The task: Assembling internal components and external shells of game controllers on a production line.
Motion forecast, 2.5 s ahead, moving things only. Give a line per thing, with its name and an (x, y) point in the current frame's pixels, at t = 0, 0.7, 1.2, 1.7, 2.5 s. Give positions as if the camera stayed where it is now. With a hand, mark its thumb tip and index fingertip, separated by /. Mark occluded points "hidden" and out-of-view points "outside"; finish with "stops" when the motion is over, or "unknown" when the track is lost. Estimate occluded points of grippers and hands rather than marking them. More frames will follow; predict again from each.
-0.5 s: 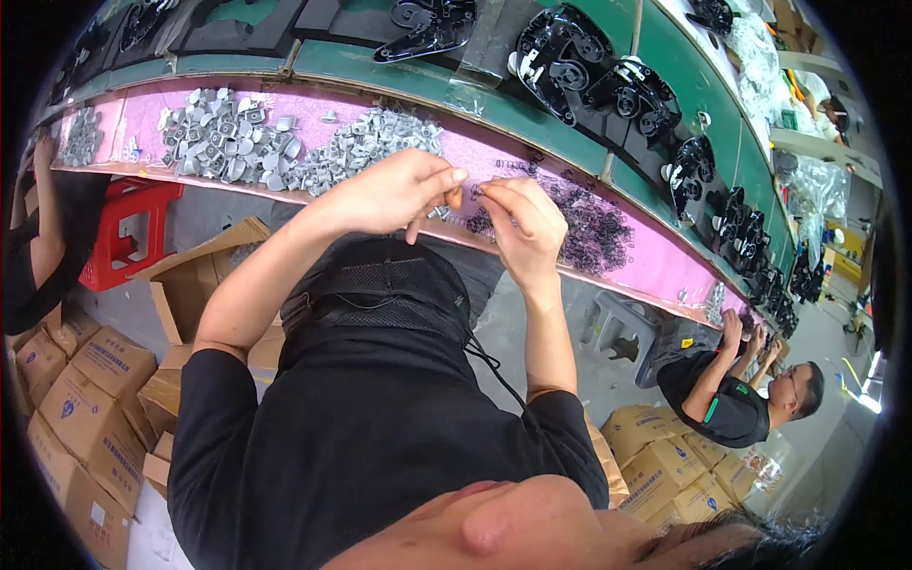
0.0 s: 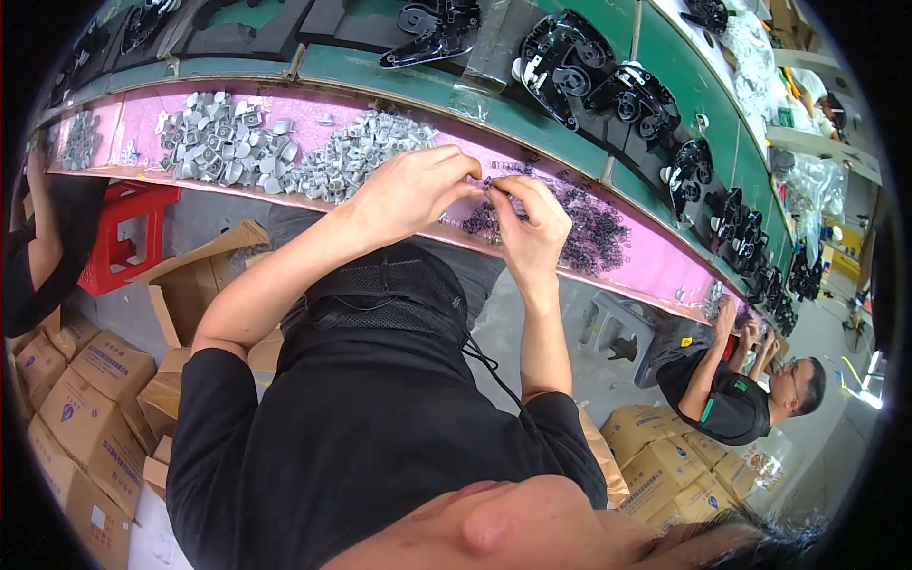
small black spring: (486, 184) (491, 191) (484, 192) (482, 191) (528, 192)
right hand: (496, 192)/(500, 184) (498, 195)/(502, 188) (493, 198)/(496, 190) (492, 196)/(494, 187) (536, 195)/(552, 168)

